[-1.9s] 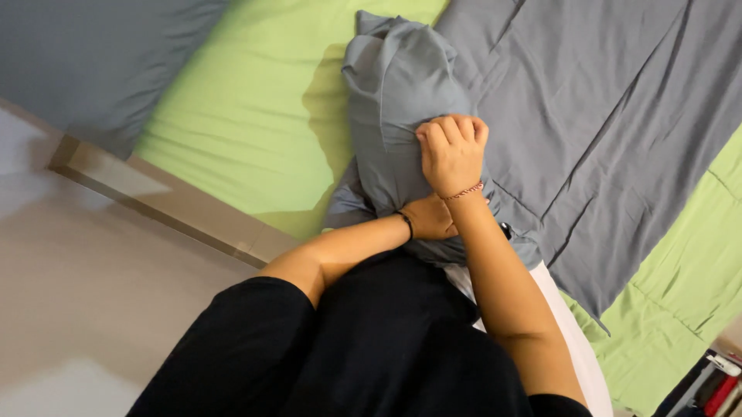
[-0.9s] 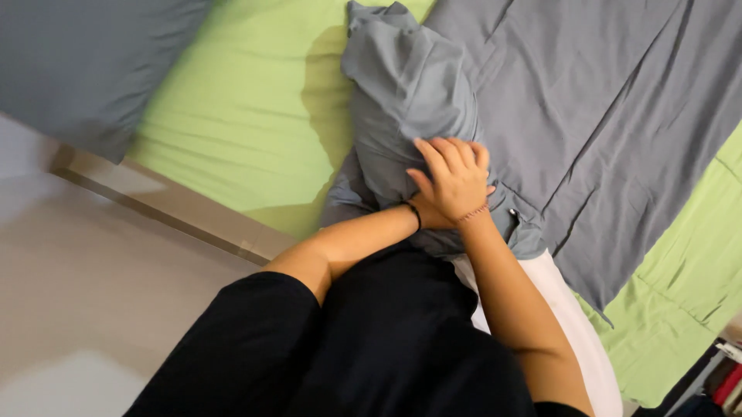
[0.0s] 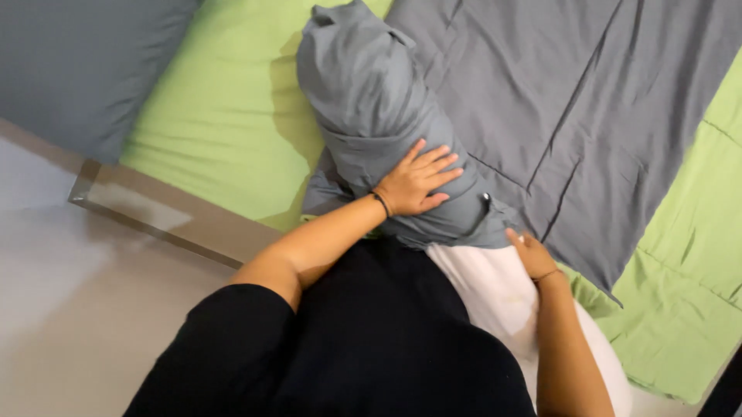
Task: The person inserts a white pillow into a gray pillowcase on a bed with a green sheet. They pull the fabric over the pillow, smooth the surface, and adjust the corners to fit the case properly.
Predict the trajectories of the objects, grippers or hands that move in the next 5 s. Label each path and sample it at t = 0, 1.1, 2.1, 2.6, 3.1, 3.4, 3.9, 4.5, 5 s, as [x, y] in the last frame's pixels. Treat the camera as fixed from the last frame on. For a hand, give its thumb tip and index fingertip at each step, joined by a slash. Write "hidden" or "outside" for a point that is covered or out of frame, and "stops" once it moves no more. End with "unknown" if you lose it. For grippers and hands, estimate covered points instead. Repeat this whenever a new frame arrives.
gray pillowcase: [394, 133] [480, 195] [472, 179] [478, 188] [497, 199] [494, 188] [478, 179] [463, 189] [455, 189]
white bolster pillow: [510, 295] [600, 341] [598, 321] [604, 329] [619, 335] [614, 333] [606, 328] [611, 358] [599, 360]
left hand: [444, 196]/[456, 169] [463, 164]/[455, 158] [464, 104]/[462, 103] [518, 172]/[517, 173] [515, 175]/[518, 161] [471, 174]/[469, 168] [475, 215]/[470, 212] [459, 126]/[468, 103] [460, 120]/[472, 98]
right hand: [508, 232]/[515, 235] [481, 272]/[503, 236] [486, 264]/[504, 227] [478, 262]/[492, 226] [482, 262]/[497, 225] [480, 261]/[496, 224] [476, 258]/[490, 223] [505, 236]/[506, 225] [526, 263]/[528, 263]

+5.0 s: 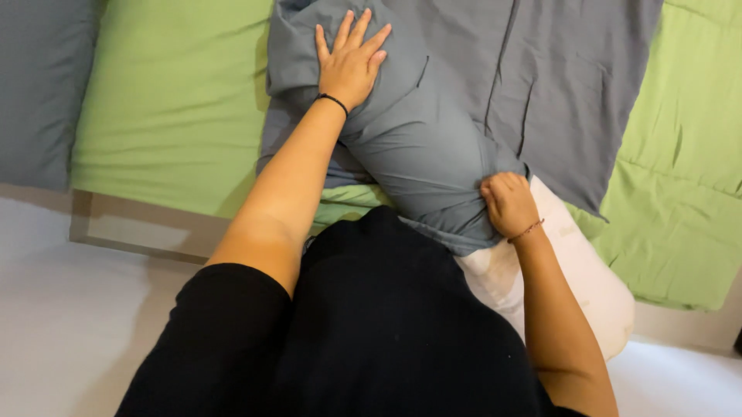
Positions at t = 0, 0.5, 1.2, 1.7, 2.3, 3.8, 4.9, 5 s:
gray pillowcase: [394, 127] [402, 126] [401, 129] [405, 126] [407, 134] [437, 95] [411, 92] [409, 90]
white bolster pillow: [568, 266] [557, 272] [548, 267] [566, 280] [534, 294] [585, 223] [581, 223] [579, 221]
left hand: [381, 54]/[387, 26] [380, 51]/[385, 24] [377, 49]/[384, 25] [375, 50]/[382, 24] [354, 64]/[322, 25] [455, 106]/[451, 101] [473, 111]/[463, 99] [465, 105]/[461, 101]
right hand: [483, 187]/[485, 187] [497, 213]/[493, 209] [467, 260]/[467, 256] [520, 168]/[538, 180] [540, 207]/[544, 216] [491, 208]/[509, 166] [473, 209]/[482, 171] [473, 209]/[482, 172]

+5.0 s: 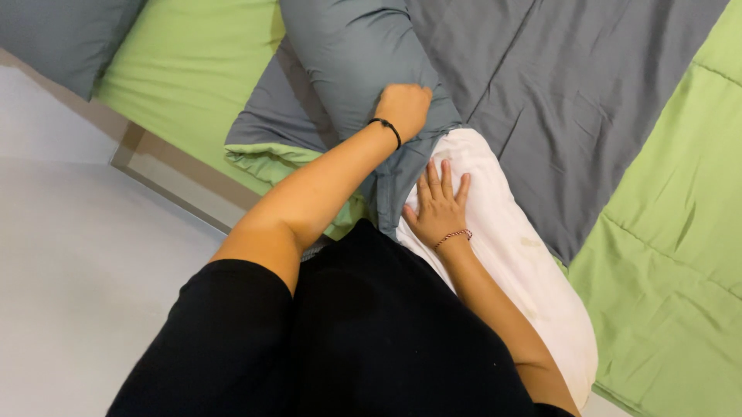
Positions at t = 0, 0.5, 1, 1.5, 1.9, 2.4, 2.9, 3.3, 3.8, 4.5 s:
gray pillowcase: [365, 75] [363, 73] [372, 93] [373, 118] [365, 107] [351, 66] [348, 76] [355, 78] [340, 83] [352, 117]
white bolster pillow: [510, 255] [509, 253] [505, 238] [518, 268] [475, 265] [468, 256] [472, 253] [487, 256] [488, 249] [503, 265]
left hand: [423, 108]/[421, 103] [411, 92]/[410, 84] [379, 66]/[385, 44] [362, 77]/[370, 51] [335, 102]/[296, 81] [366, 107]/[343, 60] [367, 129]/[353, 102] [371, 113]/[367, 113] [386, 155]/[385, 156] [388, 134]/[389, 98]
right hand: [405, 209]/[423, 175] [412, 202]/[427, 167] [430, 170]/[425, 163] [447, 235]/[460, 234] [472, 198]/[478, 198] [397, 229]/[417, 232] [392, 195]/[422, 148] [395, 194]/[423, 148] [394, 180]/[406, 147] [407, 253]/[427, 255]

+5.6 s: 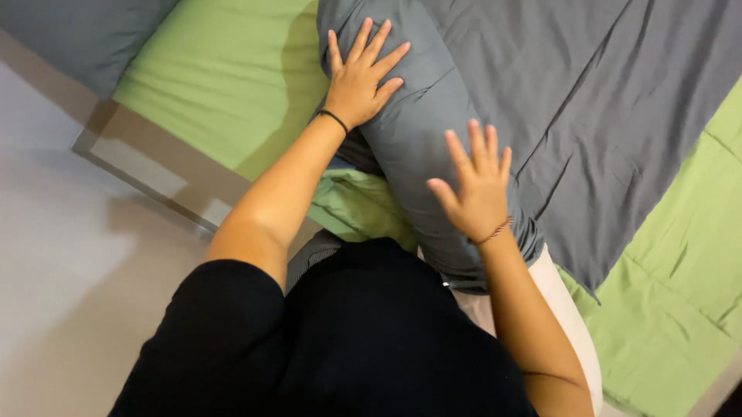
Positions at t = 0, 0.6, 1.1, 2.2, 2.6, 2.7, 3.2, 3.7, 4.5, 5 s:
gray pillowcase: [429, 139] [407, 105] [409, 105] [400, 111] [405, 119] [406, 118] [408, 118] [410, 127] [450, 141] [436, 154]
white bolster pillow: [559, 307] [527, 292] [511, 264] [514, 289] [524, 296] [525, 296] [513, 305] [523, 309] [631, 357] [591, 336]
left hand: [400, 82]/[406, 46] [391, 68]/[401, 36] [382, 88]/[395, 51] [392, 72]/[398, 50] [399, 56]/[409, 31] [397, 56]/[408, 30] [393, 55]/[403, 31] [389, 57]/[401, 33] [352, 62]/[344, 16] [400, 121]/[380, 82]
right hand: [430, 182]/[448, 137] [409, 100]/[405, 78] [431, 141]/[430, 140] [427, 139]/[435, 124] [446, 164]/[449, 162] [443, 164]/[447, 163] [422, 186]/[425, 184] [461, 196]/[464, 193] [518, 250]/[534, 281] [482, 239]/[504, 202]

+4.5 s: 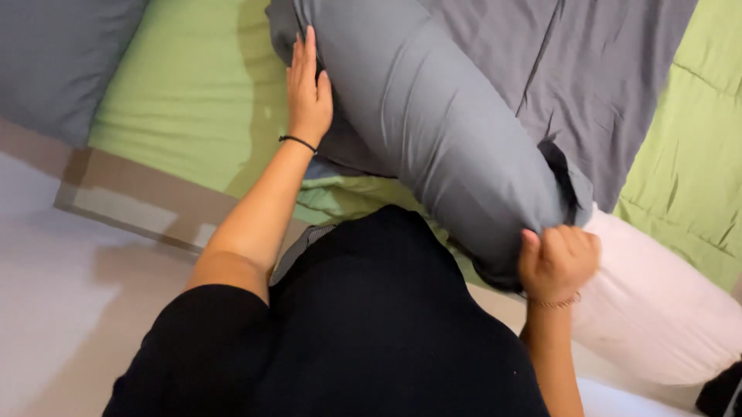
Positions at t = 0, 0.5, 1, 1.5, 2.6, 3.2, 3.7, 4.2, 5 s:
gray pillowcase: [435, 133] [423, 147] [426, 157] [428, 159] [426, 163] [407, 158] [424, 173] [423, 174] [430, 156]
white bolster pillow: [643, 301] [603, 288] [592, 268] [578, 261] [590, 268] [601, 293] [576, 315] [570, 313] [648, 309]
left hand: [325, 75]/[309, 33] [382, 122]/[357, 89] [383, 103]/[373, 103] [393, 136]/[392, 137] [396, 111]/[388, 108] [364, 79]/[363, 58] unknown
right hand: [520, 223]/[540, 249] [483, 218]/[496, 179] [473, 216]/[484, 174] [450, 238]/[447, 198] [470, 223]/[463, 194] [507, 219]/[507, 219] [552, 271]/[546, 262] [534, 220]/[530, 203] [539, 217]/[558, 212]

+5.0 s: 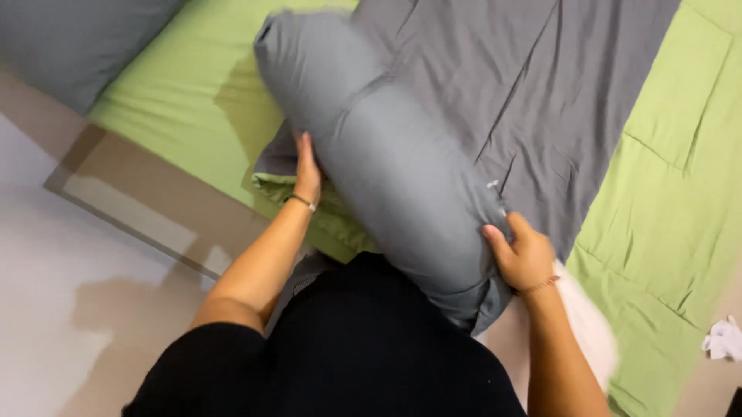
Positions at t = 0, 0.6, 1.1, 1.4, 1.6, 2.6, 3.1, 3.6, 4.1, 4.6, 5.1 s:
gray pillowcase: [388, 162] [388, 129] [396, 139] [396, 142] [398, 138] [397, 139] [398, 133] [401, 141] [393, 138] [383, 140] [361, 139]
white bolster pillow: [577, 330] [491, 283] [538, 280] [535, 285] [539, 283] [536, 280] [535, 272] [533, 277] [531, 272] [530, 273] [524, 305]
left hand: [306, 136]/[294, 119] [396, 172]/[383, 135] [381, 143]/[372, 144] [402, 196]/[393, 195] [408, 158]/[386, 155] [358, 59]/[350, 59] [387, 105]/[380, 102] [395, 78]/[395, 79] [329, 103]/[325, 89] [331, 151]/[330, 150] [318, 54]/[315, 40]
right hand: [481, 230]/[501, 229] [451, 209]/[460, 176] [414, 209]/[431, 165] [410, 211]/[427, 168] [409, 210]/[424, 165] [409, 212]/[423, 169] [407, 212]/[420, 168] [406, 212]/[419, 168] [407, 208]/[421, 165] [404, 210]/[417, 167] [406, 187]/[402, 167]

